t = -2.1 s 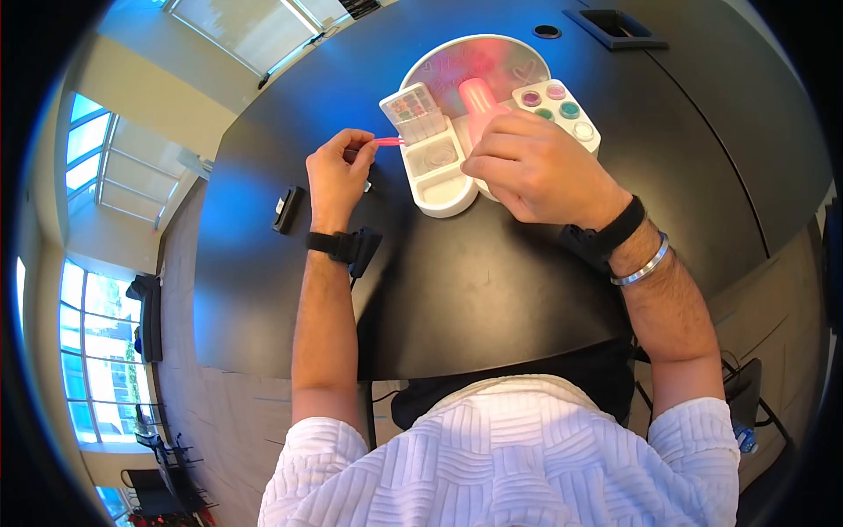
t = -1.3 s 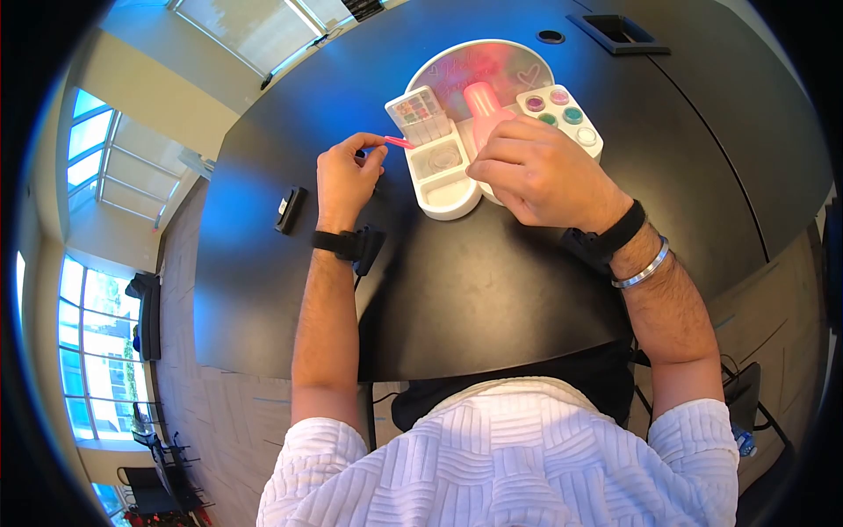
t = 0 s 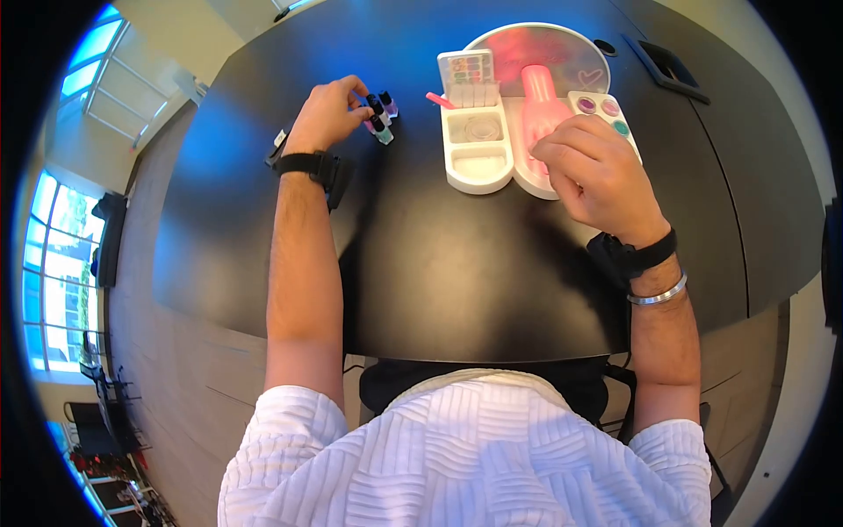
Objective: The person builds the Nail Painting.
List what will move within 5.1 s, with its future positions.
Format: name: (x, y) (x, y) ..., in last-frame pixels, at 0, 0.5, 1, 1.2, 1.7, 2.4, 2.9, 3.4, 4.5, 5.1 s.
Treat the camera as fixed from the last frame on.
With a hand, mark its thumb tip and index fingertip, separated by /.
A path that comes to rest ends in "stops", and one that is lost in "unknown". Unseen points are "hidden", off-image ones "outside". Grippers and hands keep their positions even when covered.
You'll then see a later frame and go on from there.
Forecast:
pink nail polish bottle: (354, 101) (400, 94) (458, 156) (456, 155) (455, 157) stops
light pink nail polish bottle: hidden hidden hidden hidden hidden (369, 107) (363, 111) (406, 81) (470, 153) (467, 153)
left hand: (366, 108)/(360, 91) (395, 77)/(390, 66) (456, 144)/(457, 131) (451, 142)/(454, 129) (454, 153)/(454, 135) (358, 90)/(359, 78) (355, 98)/(351, 89) (386, 62)/(401, 50) (458, 144)/(467, 133) (373, 95)/(365, 89)

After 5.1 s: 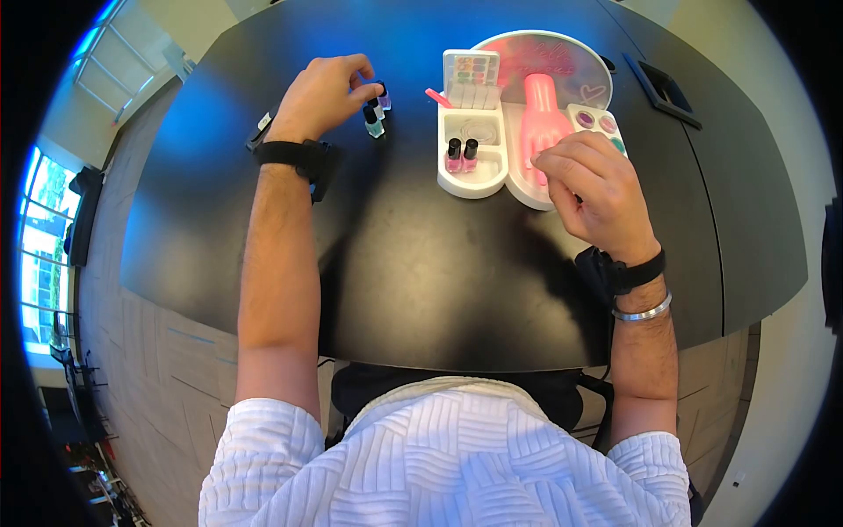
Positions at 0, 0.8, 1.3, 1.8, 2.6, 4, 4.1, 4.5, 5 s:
purple nail polish bottle: (383, 97) (403, 88) (493, 153) (488, 161) stops
teal nail polish bottle: (373, 123) (373, 123) (373, 123) (373, 123) (373, 124) (498, 159) stops
white nail polish bottle: (377, 108) (377, 108) (377, 108) (377, 108) (377, 108) (377, 108) (377, 108) (377, 108) (418, 104)
left hand: (371, 85)/(363, 77) (400, 70)/(403, 56) (503, 139)/(504, 125) (489, 151)/(494, 134) (374, 103)/(351, 102) (493, 141)/(488, 128) (473, 111)/(462, 97) (364, 98)/(374, 84) (399, 82)/(406, 72)

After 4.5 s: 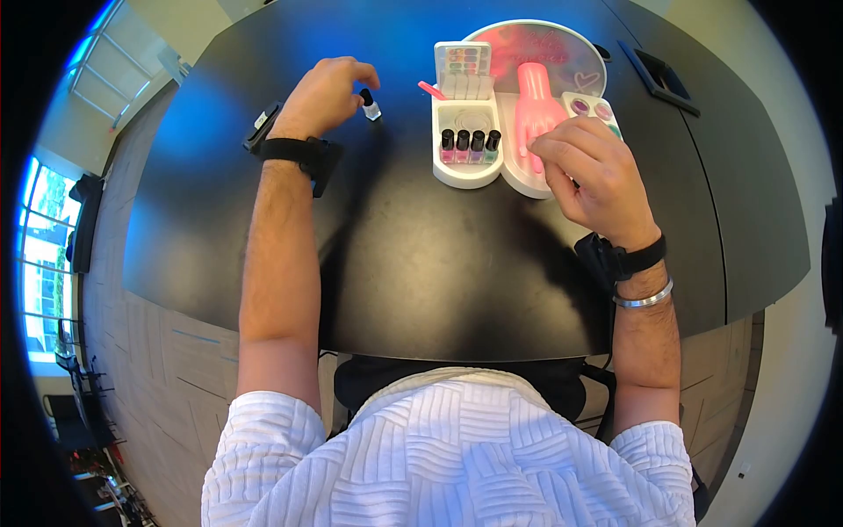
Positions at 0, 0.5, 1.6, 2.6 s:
white nail polish bottle: (370, 105) (404, 95) (469, 159) (469, 159)
left hand: (357, 93)/(367, 78) (390, 75)/(396, 65) (464, 128)/(457, 112) (411, 145)/(407, 146)
right hand: (553, 154)/(539, 145) (553, 155)/(539, 145) (563, 152)/(550, 142) (543, 167)/(535, 162)

